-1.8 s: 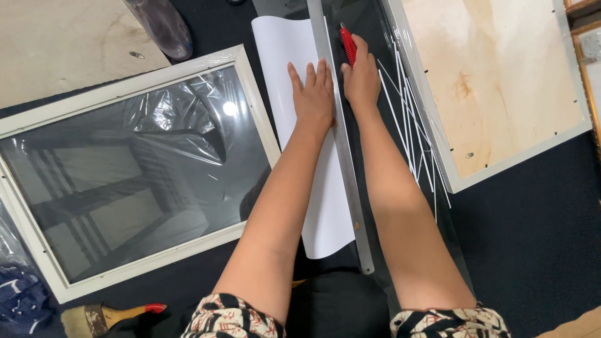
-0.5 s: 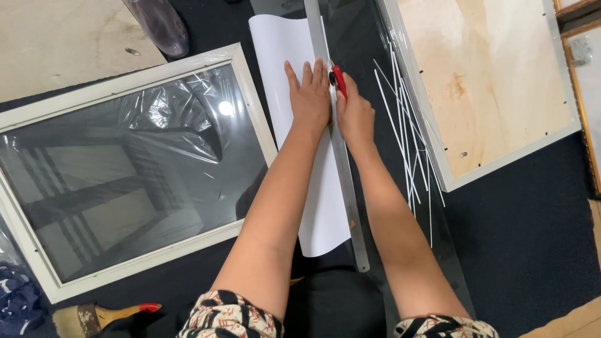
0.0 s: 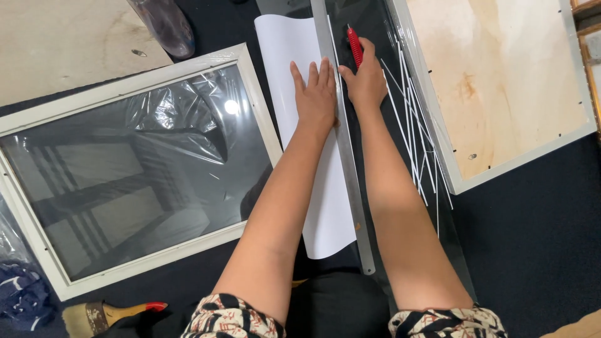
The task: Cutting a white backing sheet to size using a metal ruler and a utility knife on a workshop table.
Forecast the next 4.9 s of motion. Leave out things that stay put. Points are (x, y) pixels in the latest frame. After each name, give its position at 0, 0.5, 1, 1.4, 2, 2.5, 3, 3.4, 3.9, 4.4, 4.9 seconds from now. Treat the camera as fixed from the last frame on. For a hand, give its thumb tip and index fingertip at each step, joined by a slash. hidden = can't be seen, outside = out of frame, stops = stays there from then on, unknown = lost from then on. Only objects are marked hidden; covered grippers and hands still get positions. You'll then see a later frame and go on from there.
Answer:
red utility knife: (355, 45) (367, 54) (351, 105) (350, 111) (351, 128) (355, 144) (355, 142) (355, 142) (354, 144) (358, 165) (361, 184)
left hand: (336, 124)/(332, 67) (336, 124)/(333, 66) (335, 118)/(333, 66) (334, 116)/(333, 66) (336, 122)/(333, 66) (336, 123)/(333, 65) (336, 115)/(340, 107) (346, 158)/(344, 114) (338, 146)/(346, 118) (340, 150)/(346, 118) (346, 165)/(344, 117)
right hand: (342, 67)/(361, 39) (362, 66)/(371, 51) (351, 115)/(354, 97) (349, 123)/(354, 104) (352, 145)/(357, 125) (355, 159)/(361, 140) (355, 159)/(359, 141) (354, 158)/(360, 140) (353, 160)/(358, 142) (357, 182)/(361, 163) (361, 201)/(366, 181)

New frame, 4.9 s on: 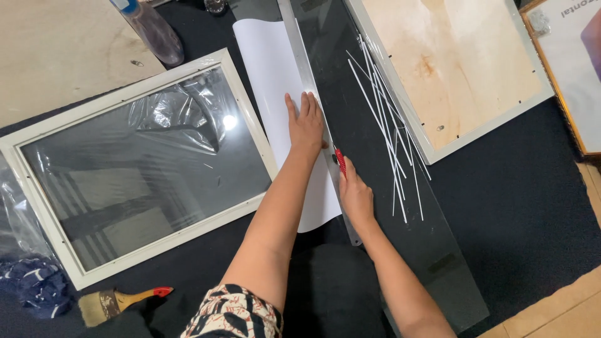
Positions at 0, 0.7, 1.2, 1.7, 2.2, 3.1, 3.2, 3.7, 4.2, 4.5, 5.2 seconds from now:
red utility knife: (340, 161) (356, 128) (338, 93) (329, 115) (327, 109) (324, 102) (323, 102) (328, 119) (335, 141) (339, 154) (340, 155)
long metal ruler: (319, 113) (319, 113) (319, 110) (311, 100) stops
left hand: (325, 146)/(318, 102) (323, 145)/(317, 103) (317, 129)/(317, 104) (314, 126)/(316, 106) (314, 123)/(315, 105) (313, 126)/(315, 106) (313, 125)/(314, 106) (314, 133)/(313, 106) (322, 145)/(315, 106) (318, 139)/(316, 107) (319, 153)/(321, 128)
right hand: (342, 176)/(344, 158) (344, 144)/(359, 121) (327, 113)/(341, 88) (328, 126)/(331, 109) (325, 119)/(327, 102) (322, 112)/(325, 96) (322, 112)/(324, 96) (329, 131)/(331, 115) (336, 154)/(339, 138) (340, 168)/(343, 151) (340, 168)/(344, 151)

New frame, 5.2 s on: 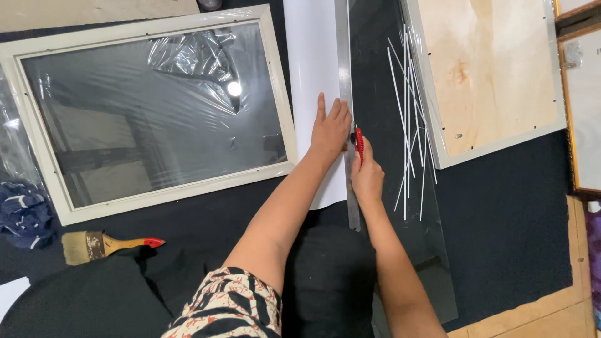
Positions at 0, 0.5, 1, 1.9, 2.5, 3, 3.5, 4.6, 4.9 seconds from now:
red utility knife: (360, 144) (361, 165) (381, 103) (371, 162) (368, 135) (358, 102) (360, 89) (357, 104) (360, 135)
right hand: (357, 156)/(364, 140) (358, 180)/(364, 163) (365, 115)/(386, 101) (353, 176)/(369, 170) (365, 143)/(368, 143) (354, 110)/(361, 95) (356, 96)/(361, 82) (355, 115)/(360, 102) (357, 147)/(362, 133)

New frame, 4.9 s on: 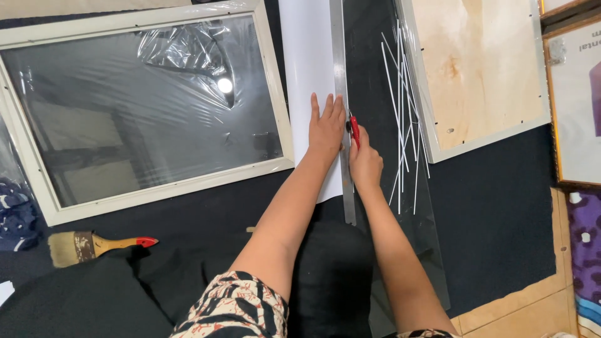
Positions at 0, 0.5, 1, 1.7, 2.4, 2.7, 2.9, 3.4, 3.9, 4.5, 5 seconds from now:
red utility knife: (355, 131) (354, 73) (351, 72) (352, 74) (352, 91) (355, 117) (377, 119) (380, 118) (366, 149) (361, 150) (357, 152)
thin white paper strip: hidden hidden hidden hidden (341, 74) (341, 74) (341, 74) (360, 106) (355, 110) stops
left hand: (337, 137)/(344, 105) (337, 134)/(344, 106) (339, 136)/(345, 106) (339, 133)/(345, 105) (339, 132)/(346, 104) (340, 129)/(344, 106) (339, 137)/(344, 106) (337, 144)/(345, 107) (340, 141)/(347, 129) (341, 168)/(348, 140) (340, 157)/(347, 141)
right hand: (352, 142)/(357, 128) (349, 81)/(355, 67) (348, 81)/(353, 68) (349, 82)/(353, 69) (349, 102)/(354, 88) (352, 127)/(356, 114) (369, 127)/(379, 114) (359, 133)/(386, 114) (344, 167)/(371, 146) (355, 158)/(365, 147) (352, 159)/(358, 149)

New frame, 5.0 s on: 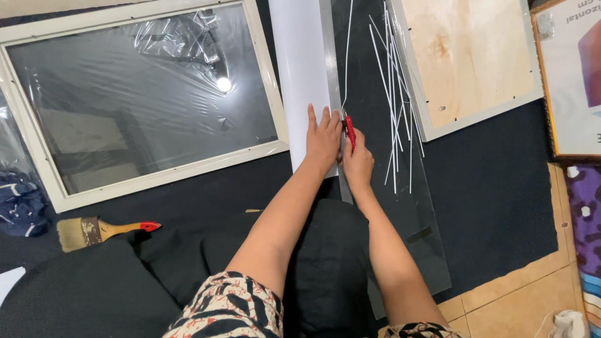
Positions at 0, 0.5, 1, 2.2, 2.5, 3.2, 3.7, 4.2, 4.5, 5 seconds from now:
red utility knife: (350, 132) (350, 133) (351, 139) (363, 160) (373, 116) (362, 97) stops
left hand: (334, 137)/(340, 122) (336, 136)/(340, 121) (336, 138)/(341, 120) (336, 149)/(340, 120) (341, 154)/(340, 119) stops
right hand: (346, 139)/(352, 130) (346, 140)/(351, 130) (348, 150)/(353, 140) (358, 168)/(365, 158) (355, 129)/(375, 116) (346, 113)/(366, 97) stops

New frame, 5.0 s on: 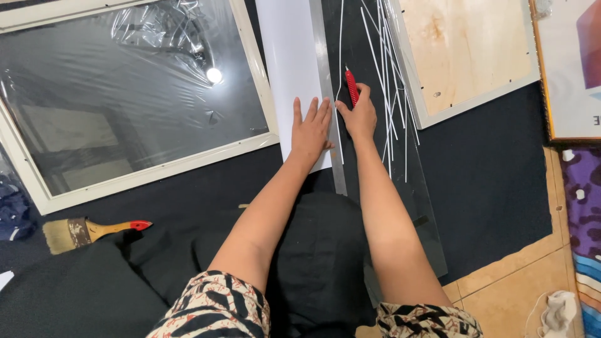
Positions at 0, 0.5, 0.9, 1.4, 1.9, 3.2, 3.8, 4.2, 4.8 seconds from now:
red utility knife: (351, 86) (351, 86) (351, 86) (351, 122) (344, 128) (348, 156) (349, 176) (350, 184) (351, 190)
right hand: (337, 102)/(356, 86) (337, 102)/(356, 85) (337, 102)/(356, 85) (349, 128)/(354, 122) (341, 138)/(346, 129) (345, 165)/(350, 156) (347, 184)/(350, 175) (349, 191)/(352, 184) (351, 203)/(355, 189)

